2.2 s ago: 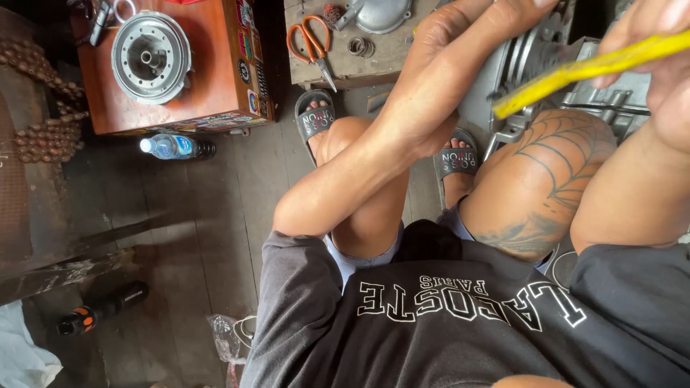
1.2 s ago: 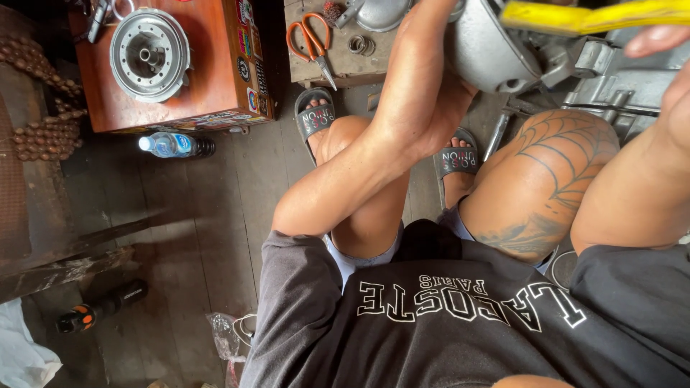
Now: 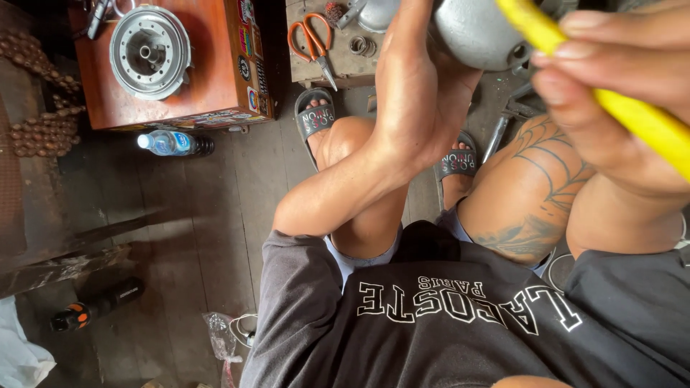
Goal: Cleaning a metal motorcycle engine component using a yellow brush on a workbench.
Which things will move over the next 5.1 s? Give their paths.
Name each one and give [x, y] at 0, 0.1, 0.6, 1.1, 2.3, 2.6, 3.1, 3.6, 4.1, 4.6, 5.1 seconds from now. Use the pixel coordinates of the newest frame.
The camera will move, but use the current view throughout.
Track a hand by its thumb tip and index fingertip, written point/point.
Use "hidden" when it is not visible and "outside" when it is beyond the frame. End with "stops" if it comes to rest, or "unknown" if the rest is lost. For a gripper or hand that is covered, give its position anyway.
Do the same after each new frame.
silver metal engine cover with pulley: [485, 30] [489, 31] [491, 29] [488, 29] [483, 28] [490, 34] [479, 35] [451, 27] [461, 26] [483, 30] [470, 28]
yellow brush: [598, 92] [603, 66] [619, 69] [639, 67] [611, 64] [620, 61] [605, 66] [594, 72] [611, 71] [622, 59] [606, 54]
left hand: outside outside outside outside outside outside/[454, 6] outside outside outside [459, 17]/outside [418, 3]/outside
right hand: [553, 70]/[571, 55] [574, 52]/[590, 40] [569, 31]/[591, 27] [606, 35]/[614, 37] [564, 34]/[585, 25] [575, 30]/[592, 20] [554, 38]/[576, 26] [545, 45]/[569, 31] [575, 49]/[594, 38] [653, 98]/[665, 80] [628, 94]/[638, 74]

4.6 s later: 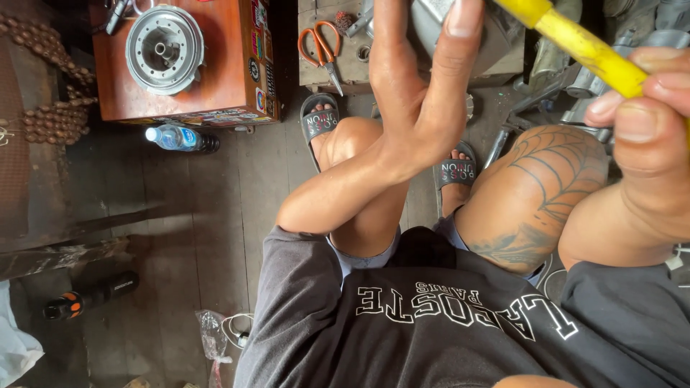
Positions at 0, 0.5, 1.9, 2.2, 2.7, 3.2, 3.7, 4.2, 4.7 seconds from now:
silver metal engine cover with pulley: [487, 34] [475, 32] [470, 30] [476, 27] [471, 30] [465, 37] [450, 30] [464, 46] [449, 42]
yellow brush: [617, 71] [601, 65] hidden [634, 19] [608, 40] [583, 48] [577, 64] [567, 69] [561, 78]
left hand: [465, 21]/outside [428, 5]/outside outside outside outside/[423, 15] outside/[424, 27] outside outside/[421, 15] outside/[418, 8]
right hand: [644, 108]/[656, 92] [621, 103]/[631, 86] unknown

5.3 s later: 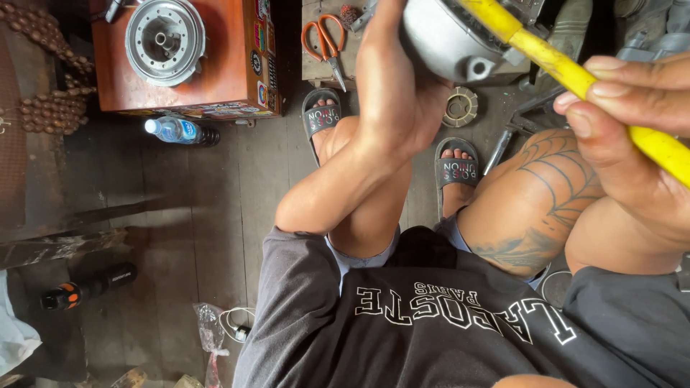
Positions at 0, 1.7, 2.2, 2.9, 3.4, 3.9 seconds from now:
silver metal engine cover with pulley: [453, 38] [480, 54] [477, 53] [481, 53] [467, 57] [444, 55]
yellow brush: [582, 84] [622, 41] [639, 8] [590, 20] [595, 27] [600, 35]
left hand: outside outside/[489, 8] outside/[462, 5] outside/[486, 19] [422, 3]/[439, 23] [380, 13]/[426, 5]
right hand: [588, 101]/[610, 91] [659, 60]/[643, 24] outside outside/[601, 25] unknown

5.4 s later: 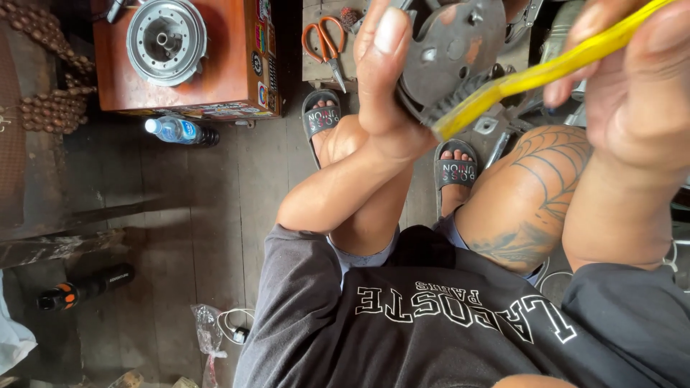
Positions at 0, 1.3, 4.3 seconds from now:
silver metal engine cover with pulley: [453, 63] [487, 68] [480, 44]
yellow brush: [582, 56] hidden [625, 51]
left hand: [433, 55]/[407, 47] [451, 39]/outside outside

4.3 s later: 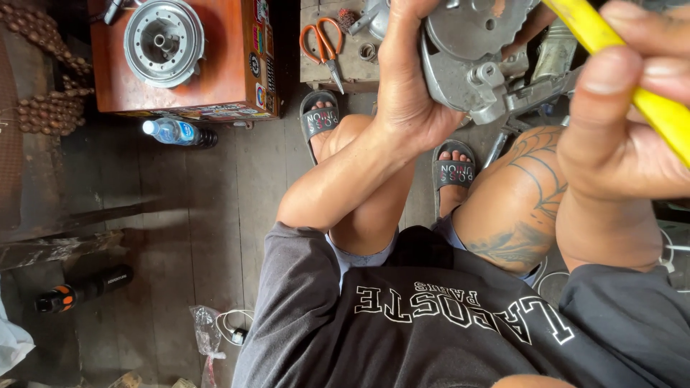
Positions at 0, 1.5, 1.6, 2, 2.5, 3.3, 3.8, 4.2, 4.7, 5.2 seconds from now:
silver metal engine cover with pulley: [474, 52] [499, 38] [505, 38] [501, 33] [500, 49] [501, 46] [527, 42] [532, 44] [538, 55] [531, 48]
yellow brush: [617, 59] hidden hidden hidden [667, 44] [641, 49] [660, 64] [674, 64] [686, 79] [679, 70]
left hand: outside [572, 71]/outside [576, 75]/outside [551, 74]/outside outside [504, 152]/outside [536, 105]/outside [530, 90]/outside [544, 127]/outside [536, 127]/[536, 1]

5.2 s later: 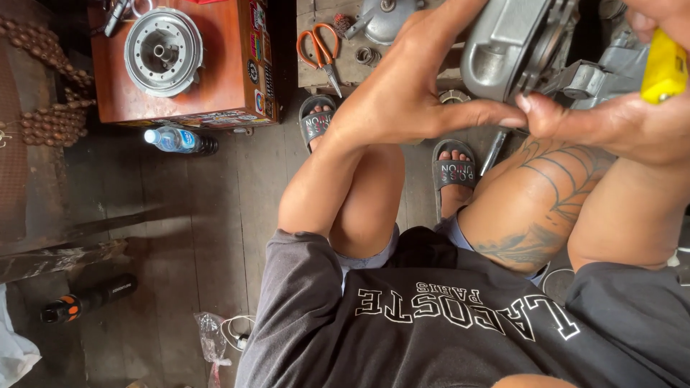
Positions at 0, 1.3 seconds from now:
left hand: [524, 122]/outside [516, 93]/[500, 1]
right hand: [526, 91]/[614, 19] [527, 87]/outside

